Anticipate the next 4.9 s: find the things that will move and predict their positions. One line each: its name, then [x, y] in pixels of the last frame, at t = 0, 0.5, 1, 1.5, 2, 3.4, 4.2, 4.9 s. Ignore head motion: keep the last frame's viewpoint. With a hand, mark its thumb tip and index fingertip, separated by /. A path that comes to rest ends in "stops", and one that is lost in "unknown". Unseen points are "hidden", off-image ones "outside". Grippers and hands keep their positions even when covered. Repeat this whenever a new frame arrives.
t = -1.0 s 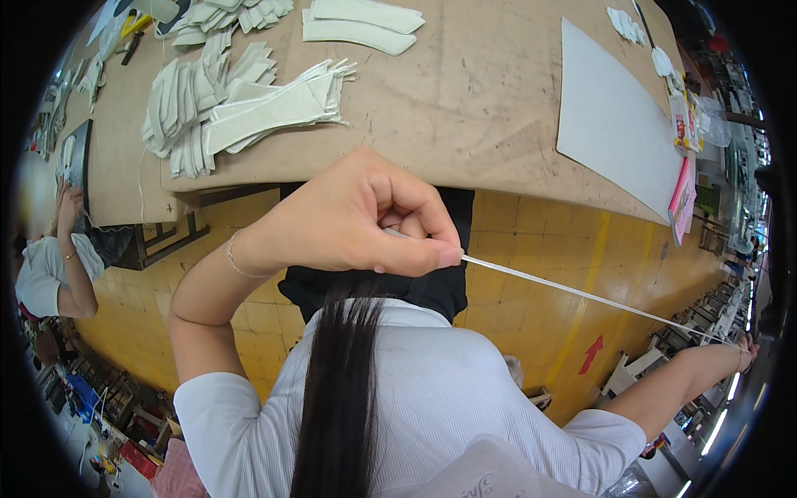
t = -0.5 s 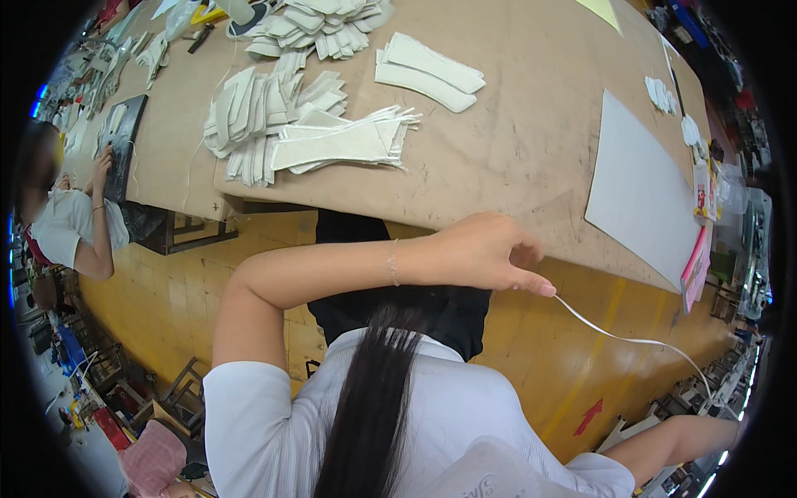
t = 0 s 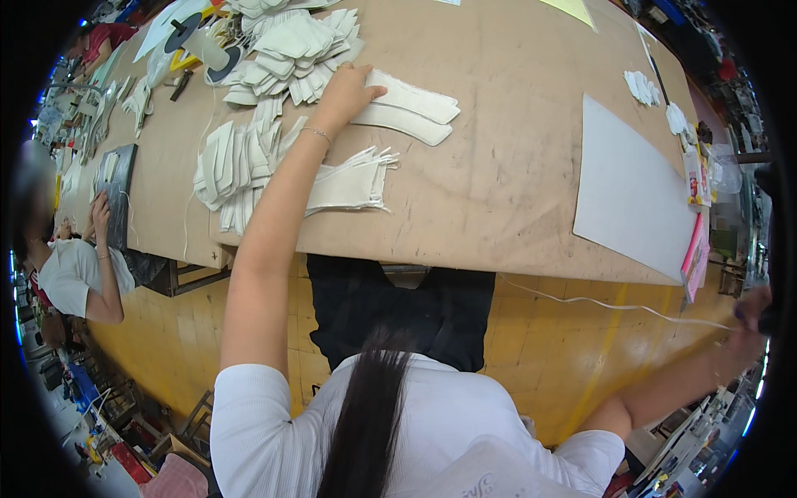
thin white tape strip: [623, 306] [578, 169] [563, 196] [527, 213] [381, 234] [409, 221] [428, 230] [426, 229]
curved off-white fabric piece: [413, 96] [419, 99] [411, 83] [440, 244] [420, 251] [420, 242] stops
small dark thread snips: [745, 319] [568, 229] [567, 248] [546, 260] [422, 227] [449, 221] [472, 236] [468, 233]
left hand: [384, 91]/[369, 75] [385, 92]/[369, 71] [416, 89]/[404, 81] [412, 238]/[404, 206] [406, 257]/[403, 235] [406, 258]/[404, 235] [406, 257]/[419, 228] [431, 277]/[442, 235]
right hand: [764, 276]/[757, 264] [571, 191]/[561, 190] [559, 217]/[550, 214] [527, 228]/[523, 226] [397, 227]/[407, 229] [427, 225]/[439, 234] [454, 237]/[468, 243] [453, 235]/[464, 240]

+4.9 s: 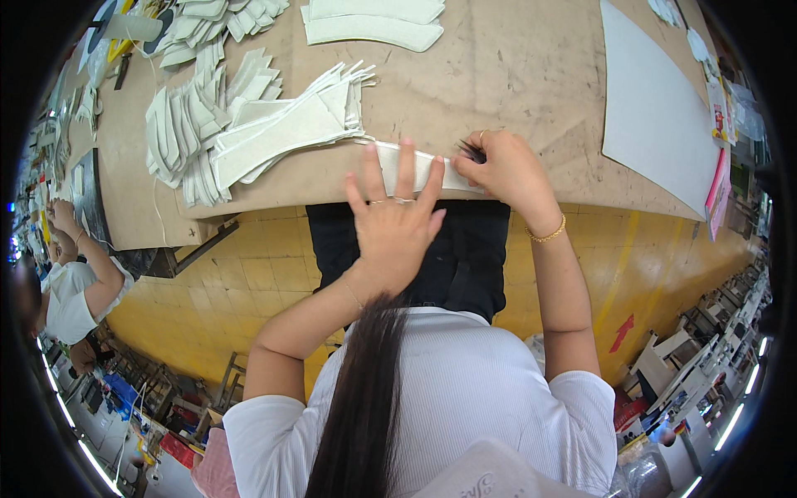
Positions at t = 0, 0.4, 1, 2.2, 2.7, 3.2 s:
thin white tape strip: [422, 153] [437, 157] [441, 158] [500, 165] [492, 159] [493, 164]
curved off-white fabric piece: [425, 171] [438, 172] [437, 173] [419, 196] [484, 184] [481, 189]
small dark thread snips: [474, 153] [528, 158] [525, 161] [534, 182] [504, 202] [494, 216]
left hand: [436, 209]/[443, 160] [441, 208]/[446, 160] [446, 212]/[464, 165] [486, 209]/[498, 164] [455, 191]/[482, 154] [465, 186]/[486, 156]
right hand: [457, 157]/[470, 162] [498, 164]/[515, 162] [502, 165]/[518, 165] [518, 175]/[526, 170] [499, 200]/[502, 168] [496, 203]/[497, 180]

